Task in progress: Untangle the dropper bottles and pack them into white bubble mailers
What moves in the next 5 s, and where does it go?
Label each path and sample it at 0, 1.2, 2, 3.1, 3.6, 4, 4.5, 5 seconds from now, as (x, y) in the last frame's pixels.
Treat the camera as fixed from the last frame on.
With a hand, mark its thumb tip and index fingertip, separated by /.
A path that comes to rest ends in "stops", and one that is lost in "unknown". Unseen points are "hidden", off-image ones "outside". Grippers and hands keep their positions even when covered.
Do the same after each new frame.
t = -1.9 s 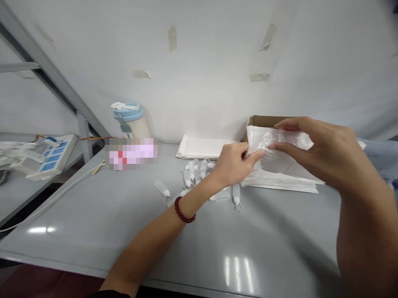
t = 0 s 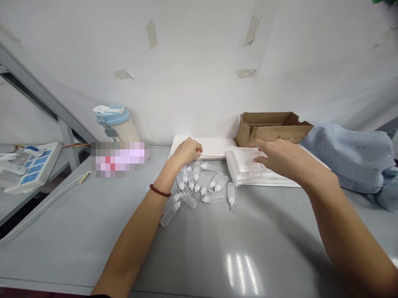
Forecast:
white bubble mailer: (205, 147) (206, 144) (207, 146) (218, 169) (212, 214) (229, 219) (229, 211) (234, 207)
left hand: (198, 153)/(201, 154) (199, 151)/(196, 149) (199, 152)/(198, 155) (173, 163)/(174, 158) (178, 198)/(185, 186) (199, 216)/(208, 205) (198, 205)/(190, 206) (180, 201)/(173, 200)
right hand: (259, 157)/(255, 153) (232, 151)/(229, 140) (232, 154)/(231, 144) (250, 178)/(236, 172) (221, 230)/(205, 201) (221, 236)/(210, 198) (226, 222)/(214, 197) (229, 217)/(221, 188)

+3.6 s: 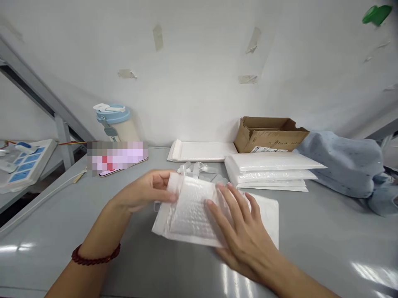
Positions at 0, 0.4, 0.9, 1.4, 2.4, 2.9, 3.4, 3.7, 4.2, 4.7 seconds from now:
white bubble mailer: (215, 215) (233, 222) (232, 214) (237, 210) (238, 209) (238, 210) (240, 210) (239, 205) (236, 208) (236, 208)
clear dropper bottle: hidden hidden hidden hidden (157, 211) (171, 203) hidden hidden hidden hidden
clear dropper bottle: (168, 218) (168, 218) (168, 218) (168, 218) (168, 218) (168, 218) (169, 223) (169, 226) (184, 189) hidden
left hand: (180, 200)/(186, 187) (200, 218)/(209, 207) (198, 207)/(190, 208) (179, 203)/(172, 202) (180, 206)/(164, 203) (177, 183)/(172, 195) (202, 206)/(208, 211) (182, 220)/(183, 213) (187, 186)/(184, 187) (198, 194)/(201, 193)
right hand: (221, 233)/(206, 203) (221, 239)/(211, 200) (226, 224)/(215, 199) (229, 220)/(222, 190) (224, 216)/(218, 189) (224, 216)/(217, 190) (222, 215)/(218, 190) (224, 210)/(221, 187) stops

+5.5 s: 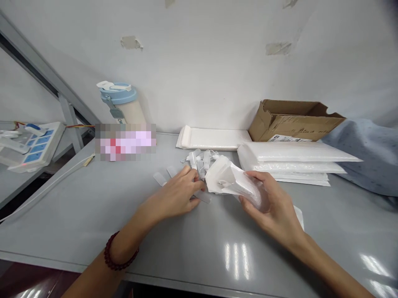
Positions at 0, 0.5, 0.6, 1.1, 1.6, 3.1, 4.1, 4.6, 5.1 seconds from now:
white bubble mailer: (252, 198) (251, 197) (250, 198) (254, 200) (258, 201) (259, 208) (253, 221) stops
clear dropper bottle: (202, 196) (194, 179) (199, 183) hidden hidden hidden hidden hidden hidden
left hand: (196, 197)/(202, 197) (199, 183)/(205, 175) (206, 190)/(209, 181) (213, 189)/(217, 192) (213, 188)/(210, 185) (212, 204)/(221, 210) (199, 203)/(184, 211) (200, 208)/(196, 221) (198, 203)/(204, 200)

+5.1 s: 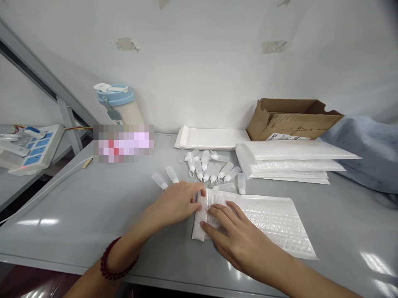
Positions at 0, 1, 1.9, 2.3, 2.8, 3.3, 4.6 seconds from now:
white bubble mailer: (252, 220) (253, 220) (317, 138) (306, 145) (303, 143) stops
white bubble mailer: (211, 138) (211, 138) (211, 138) (211, 138) (211, 138) (219, 137) (296, 194)
left hand: (197, 203)/(203, 200) (197, 214)/(204, 203) (261, 150)/(243, 163) (262, 142)/(253, 145) (251, 137)/(246, 148) (211, 147)/(209, 144) (217, 188)/(226, 195)
right hand: (217, 235)/(202, 223) (216, 232)/(204, 222) (262, 238)/(251, 243) (266, 234)/(254, 232) (263, 229)/(251, 229) (260, 223)/(249, 222) (366, 146)/(290, 159)

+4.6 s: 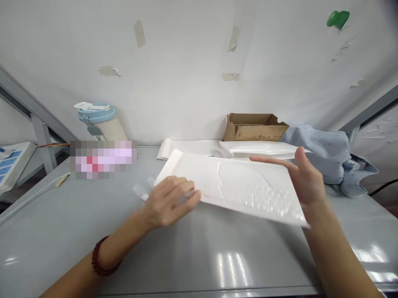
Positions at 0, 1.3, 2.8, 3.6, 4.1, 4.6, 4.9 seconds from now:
white bubble mailer: (233, 186) (228, 221) (239, 211) (238, 211) (241, 214) (231, 233) (233, 228)
clear dropper bottle: (204, 192) (204, 192) (184, 192) (200, 209) hidden hidden hidden
clear dropper bottle: (219, 191) (219, 191) (219, 191) (219, 191) (219, 191) (219, 191) (202, 191)
left hand: (191, 192)/(198, 197) (202, 223)/(201, 210) (178, 196)/(180, 191) (195, 213)/(202, 210) (201, 209)/(211, 215) (202, 201)/(202, 191) (200, 195)/(199, 190)
right hand: (291, 149)/(249, 162) (224, 245)/(202, 201) (227, 218)/(214, 191) (222, 223)/(211, 189) (223, 231)/(209, 194) (226, 259)/(202, 212) (221, 249)/(199, 209)

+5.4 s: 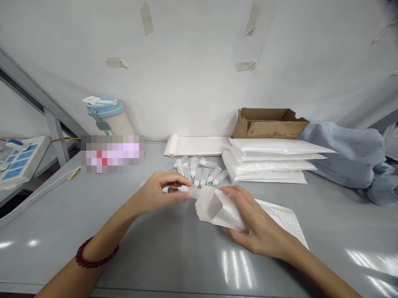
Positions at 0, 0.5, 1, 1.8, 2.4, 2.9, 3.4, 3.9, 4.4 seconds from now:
white bubble mailer: (250, 217) (253, 227) (248, 224) (249, 223) (251, 228) (253, 226) (252, 232) (251, 224) (256, 221)
clear dropper bottle: (161, 182) (161, 182) (174, 191) (202, 209) hidden hidden hidden hidden hidden
left hand: (192, 194)/(192, 190) (207, 221)/(203, 234) (181, 192)/(186, 195) (197, 211)/(203, 204) (201, 218)/(200, 223) (196, 220)/(196, 229) (221, 251)/(229, 253) (196, 199)/(194, 202) (203, 213)/(192, 223)
right hand: (232, 226)/(218, 193) (228, 237)/(209, 204) (226, 235)/(210, 203) (226, 232)/(211, 200) (230, 202)/(228, 210) (232, 199)/(232, 208) (229, 204)/(228, 212) (234, 196)/(233, 204) (217, 230)/(209, 222)

